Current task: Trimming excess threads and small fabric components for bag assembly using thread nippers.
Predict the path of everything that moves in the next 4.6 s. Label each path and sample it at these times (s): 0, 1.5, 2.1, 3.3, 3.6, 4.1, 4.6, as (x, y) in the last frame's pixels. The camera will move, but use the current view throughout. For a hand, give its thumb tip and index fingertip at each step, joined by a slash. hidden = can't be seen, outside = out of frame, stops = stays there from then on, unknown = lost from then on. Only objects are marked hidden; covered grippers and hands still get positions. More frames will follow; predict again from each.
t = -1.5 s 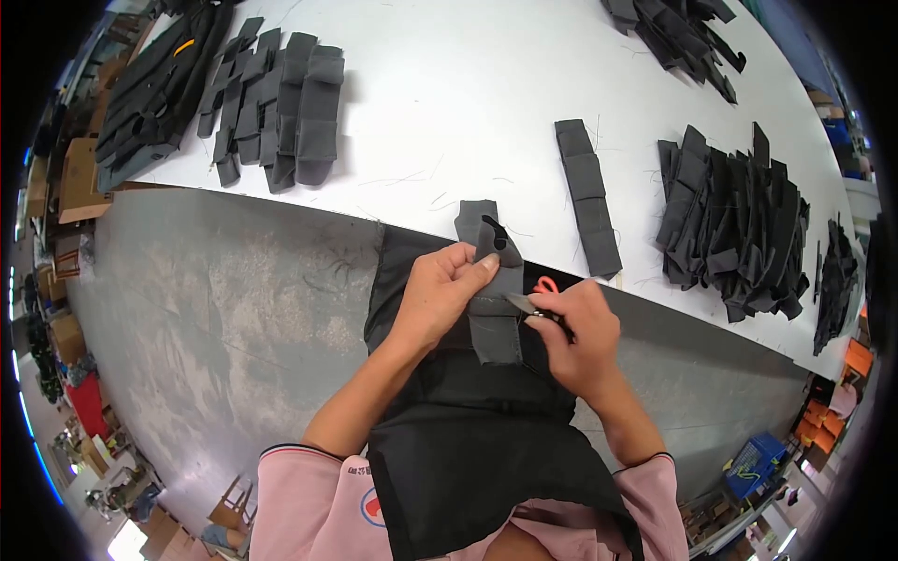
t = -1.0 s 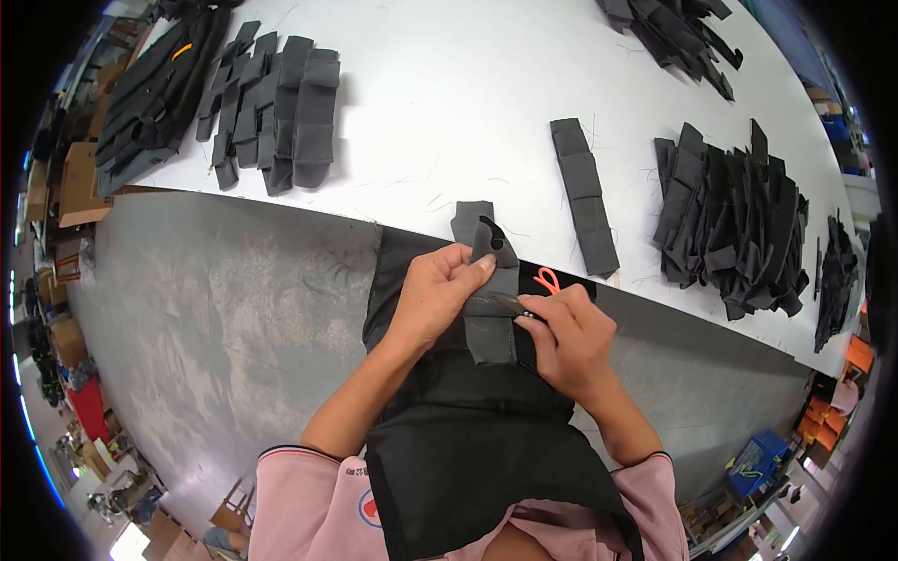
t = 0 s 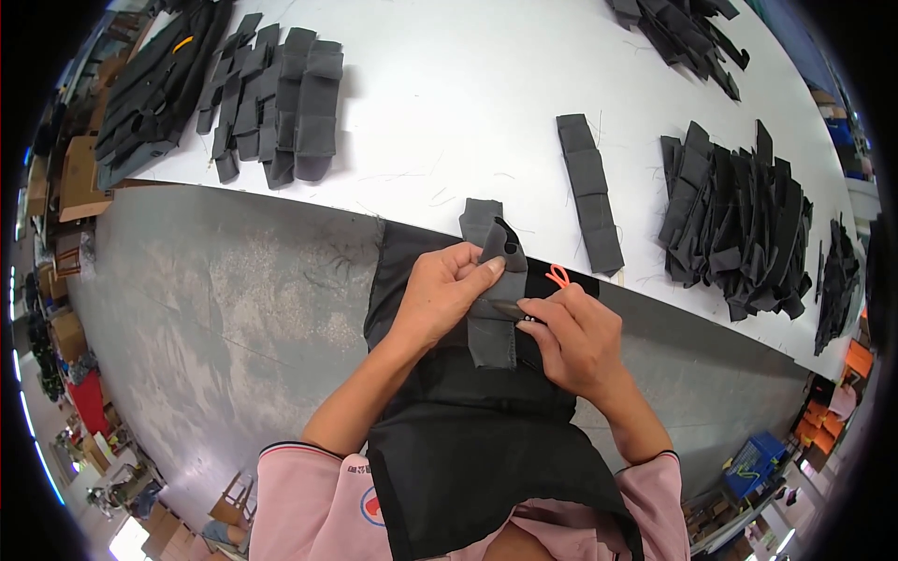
black thread nippers with orange cord: (528, 316) (547, 313) (559, 316) (559, 311) (516, 312) (525, 322) (537, 313)
left hand: (495, 265)/(500, 270) (482, 243)/(489, 254) (487, 246)/(494, 254) (482, 242)/(485, 255) (489, 235)/(485, 257) (492, 238)/(479, 259) (500, 250)/(490, 265)
right hand: (530, 322)/(529, 305) (542, 319)/(552, 299) (545, 319)/(556, 298) (540, 316)/(550, 297) (526, 299)/(517, 291) (517, 315)/(509, 287) (527, 325)/(536, 290)

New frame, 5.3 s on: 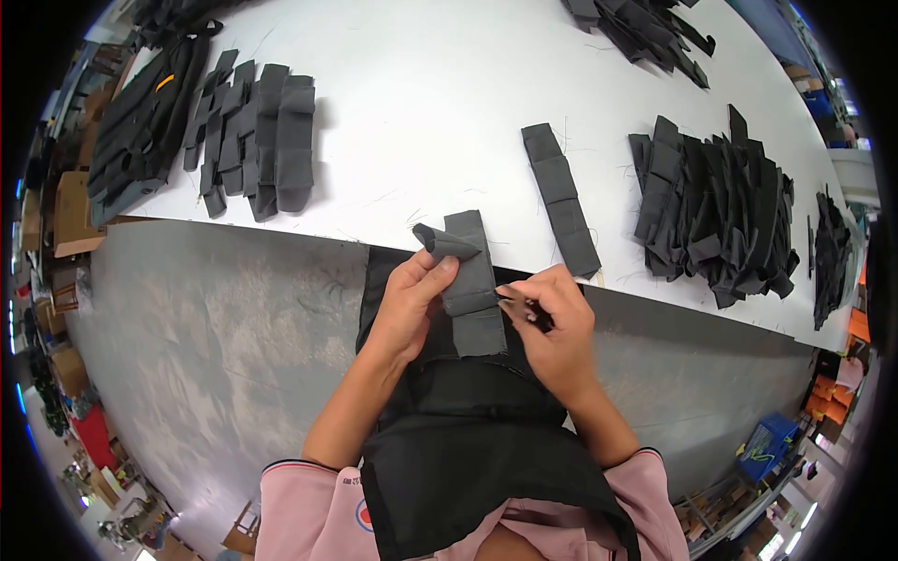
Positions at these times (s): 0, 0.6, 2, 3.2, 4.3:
gray sewn fabric strip: (470, 283) (449, 273) (220, 145) stops
gray sewn fabric strip: (561, 199) (561, 199) (560, 193) (484, 222) (466, 299)
black thread nippers with orange cord: (525, 310) (551, 305) (574, 219) (512, 237) (525, 274)
left hand: (452, 260)/(465, 253) (401, 262)/(417, 265) (179, 191)/(180, 152) (499, 286)/(473, 211) (455, 234)/(480, 266)
right hand: (511, 301)/(508, 291) (523, 296)/(531, 294) (557, 228)/(586, 210) (475, 255)/(483, 218) (502, 294)/(512, 254)

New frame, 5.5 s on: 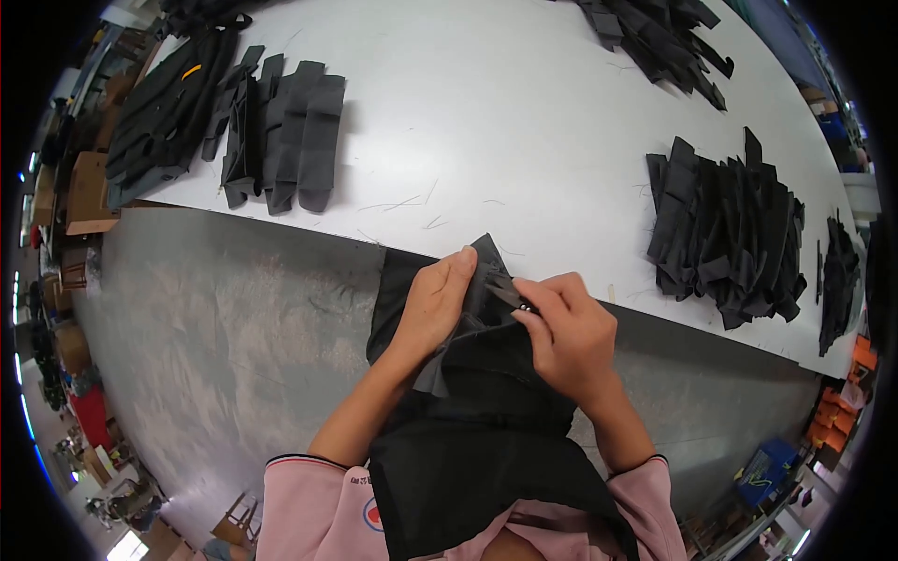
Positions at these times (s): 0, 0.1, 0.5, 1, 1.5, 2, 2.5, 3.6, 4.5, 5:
gray sewn fabric strip: (473, 309) (472, 306) (477, 302) (467, 312) (456, 322) (453, 330) (456, 332) (488, 305) (479, 251) (479, 252)
black thread nippers with orange cord: (518, 299) (510, 306) (509, 298) (515, 298) (506, 310) (494, 326) (505, 325) (529, 327) (520, 309) (526, 310)
left hand: (470, 245)/(469, 285) (467, 246)/(467, 283) (472, 249)/(457, 285) (470, 249)/(479, 288) (482, 262)/(495, 301) (488, 277)/(493, 312) (495, 277)/(498, 314) (487, 278)/(484, 277) (488, 297)/(473, 257) (490, 295)/(474, 257)
right hand: (524, 313)/(525, 283) (519, 317)/(512, 290) (517, 310)/(516, 286) (518, 307)/(517, 286) (528, 317)/(512, 310) (511, 328)/(494, 314) (523, 329)/(509, 313) (517, 340)/(514, 301) (528, 323)/(525, 290) (526, 317)/(526, 291)

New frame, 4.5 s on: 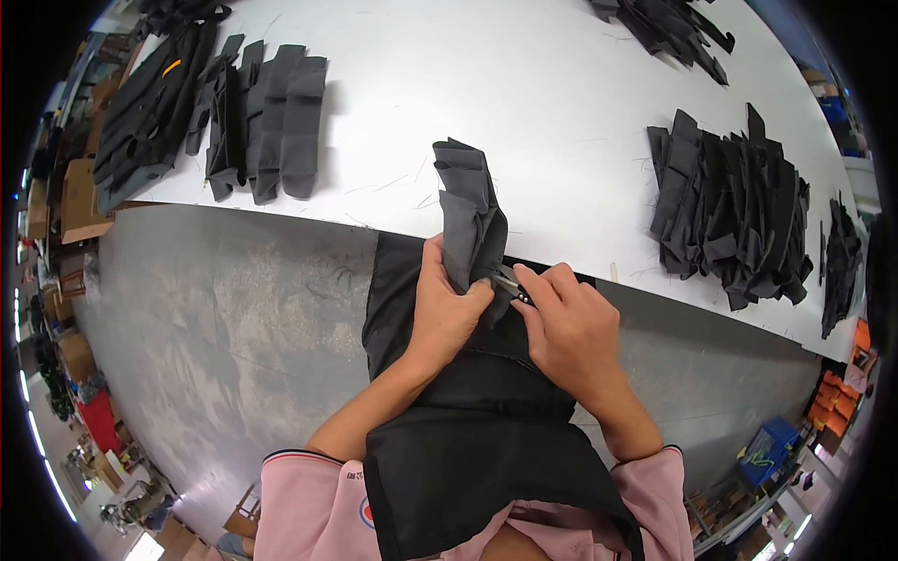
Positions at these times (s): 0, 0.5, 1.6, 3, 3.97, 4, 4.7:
gray sewn fabric strip: (473, 231) (472, 232) (474, 229) (459, 221) (455, 228) (456, 228) (467, 225)
black thread nippers with orange cord: (518, 292) (524, 292) (514, 294) (505, 296) (499, 323) (498, 324) (508, 286)
left hand: (484, 279)/(467, 237) (486, 277)/(468, 238) (484, 276)/(465, 234) (440, 212)/(482, 214) (425, 212)/(475, 210) (425, 212)/(474, 210) (444, 231)/(482, 215)
right hand: (526, 306)/(522, 271) (524, 299)/(523, 273) (523, 304)/(519, 276) (491, 300)/(503, 278) (495, 324)/(500, 305) (496, 324)/(502, 306) (505, 291)/(511, 267)

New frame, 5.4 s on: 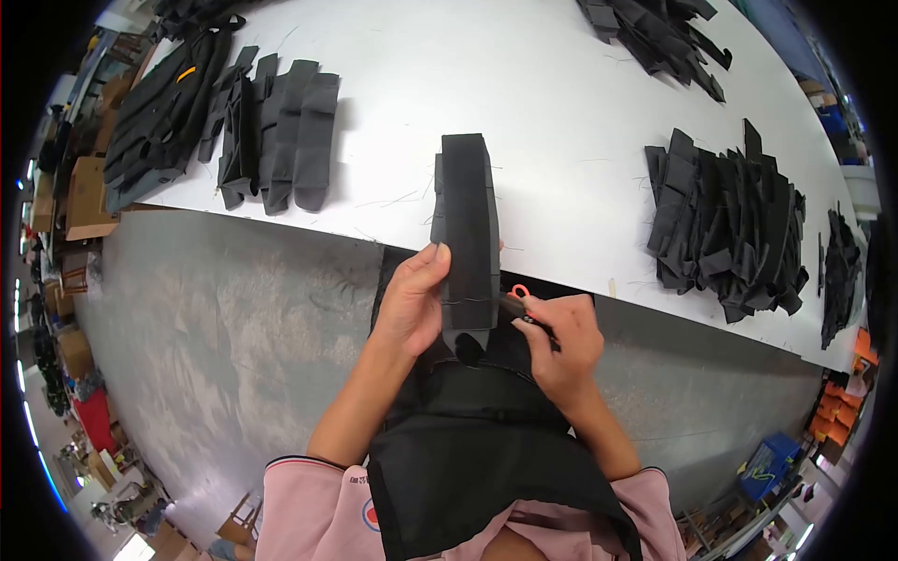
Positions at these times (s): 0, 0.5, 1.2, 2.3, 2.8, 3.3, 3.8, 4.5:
gray sewn fabric strip: (467, 244) (470, 251) (459, 256) (476, 277) (474, 286) (477, 289) (482, 294) (475, 309)
black thread nippers with orange cord: (525, 314) (525, 298) (486, 314) (515, 317) (531, 268) (537, 276) (506, 267) (561, 249)
left hand: (446, 244)/(476, 237) (443, 247)/(473, 244) (456, 264)/(456, 285) (460, 255)/(502, 254) (462, 266)/(492, 275) (470, 269)/(495, 279) (479, 274)/(500, 286) (496, 269)/(496, 238)
right hand: (518, 318)/(524, 299) (522, 305)/(531, 287) (482, 320)/(491, 299) (484, 327)/(486, 305) (529, 278)/(536, 253) (532, 282)/(535, 265) (519, 279)/(512, 257) (540, 255)/(551, 229)

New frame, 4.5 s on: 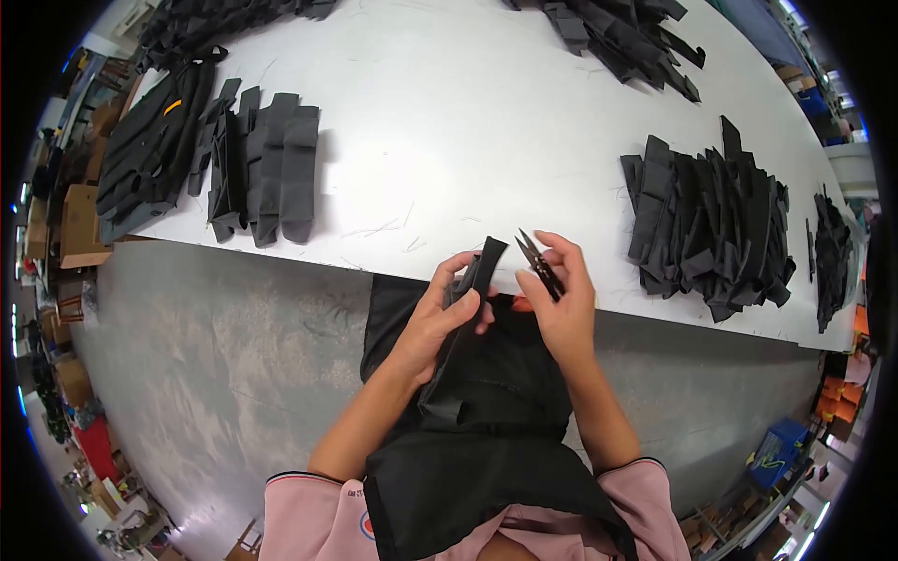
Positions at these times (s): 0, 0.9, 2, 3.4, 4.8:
gray sewn fabric strip: (460, 330) (460, 282) (469, 319) (480, 295) (472, 323)
black thread nippers with orange cord: (540, 266) (525, 277) (514, 303) (513, 306) (509, 329)
left hand: (478, 291)/(478, 260) (482, 300)/(465, 264) (480, 296)/(485, 296) (480, 308)/(470, 281) (484, 317)/(477, 305)
right hand: (520, 274)/(530, 248) (518, 281)/(525, 262) (516, 309)/(519, 290) (511, 313)/(514, 293) (495, 331)/(495, 320)

